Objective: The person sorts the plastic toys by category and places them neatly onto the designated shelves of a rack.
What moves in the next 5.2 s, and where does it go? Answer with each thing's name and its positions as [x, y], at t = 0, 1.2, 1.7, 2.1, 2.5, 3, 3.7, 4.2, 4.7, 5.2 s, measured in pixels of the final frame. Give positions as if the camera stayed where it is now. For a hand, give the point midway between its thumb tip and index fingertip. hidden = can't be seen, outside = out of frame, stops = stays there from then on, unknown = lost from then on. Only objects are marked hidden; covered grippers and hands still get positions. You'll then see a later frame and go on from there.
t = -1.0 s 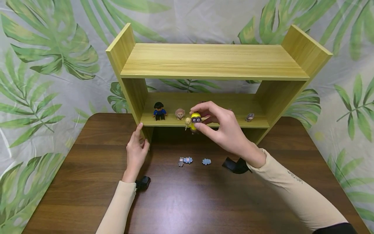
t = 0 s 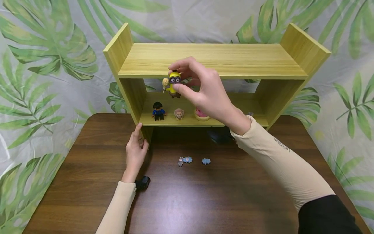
yellow minion figure: [174, 84] [147, 54] [141, 54] [146, 54] stops
right hand: [174, 79] [147, 48] [141, 49] [146, 50] [146, 49] [162, 47] [183, 66] [198, 92] [204, 113] [205, 131]

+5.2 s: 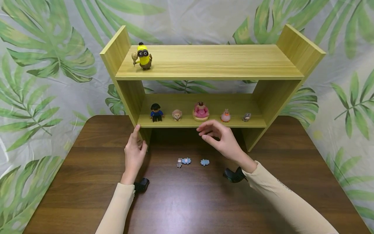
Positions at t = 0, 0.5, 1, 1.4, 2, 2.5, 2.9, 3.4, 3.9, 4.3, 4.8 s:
small figure with light blue hat: [205, 162] [205, 162] [205, 162] [205, 161] [205, 161] [204, 158] [203, 157] [202, 154] [202, 150] [203, 148] [203, 144]
right hand: [203, 132] [203, 146] [204, 156] [204, 161] [204, 161] [204, 158] [203, 156] [202, 153] [203, 150] [203, 148] [203, 144]

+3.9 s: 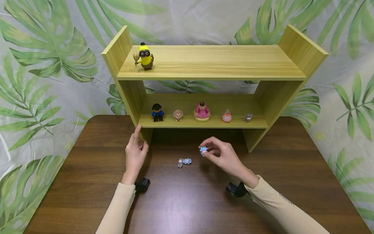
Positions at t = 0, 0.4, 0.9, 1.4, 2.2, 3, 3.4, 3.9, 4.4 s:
small figure with light blue hat: [203, 150] [204, 149] [204, 144] [203, 140] [204, 122] [195, 98] [188, 83] [179, 66] [176, 59]
right hand: [204, 150] [204, 149] [204, 144] [204, 139] [206, 122] [196, 99] [189, 84] [180, 66] [177, 59]

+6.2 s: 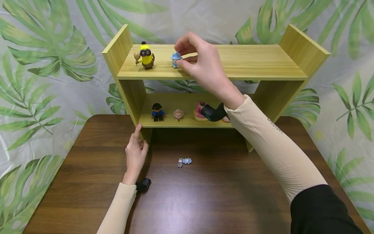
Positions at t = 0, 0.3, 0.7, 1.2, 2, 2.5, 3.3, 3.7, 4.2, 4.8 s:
right hand: [179, 57] [183, 56] [191, 60] [199, 80] [205, 115] [201, 137] [196, 156] [194, 160] stops

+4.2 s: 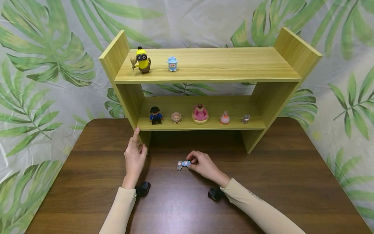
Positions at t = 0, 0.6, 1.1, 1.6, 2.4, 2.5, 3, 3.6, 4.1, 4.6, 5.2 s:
small figure with light blue hat: [186, 164] [186, 163] [190, 161] [194, 159] [197, 153] [198, 151] [202, 146] [208, 135] [212, 124] [216, 113] [218, 99]
right hand: [190, 162] [190, 163] [193, 161] [196, 159] [198, 151] [198, 150] [202, 146] [208, 135] [213, 124] [217, 112] [219, 99]

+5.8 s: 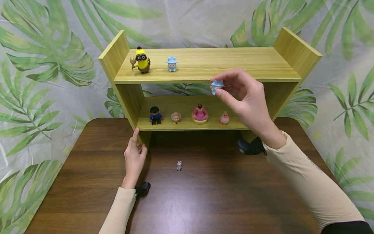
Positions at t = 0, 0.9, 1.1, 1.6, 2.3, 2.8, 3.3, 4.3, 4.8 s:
small figure with light blue hat: [217, 86] [212, 64] [211, 63] stops
right hand: [218, 86] [213, 63] [212, 61] [210, 62] [216, 61] [226, 65] [231, 82] [206, 132] [200, 148]

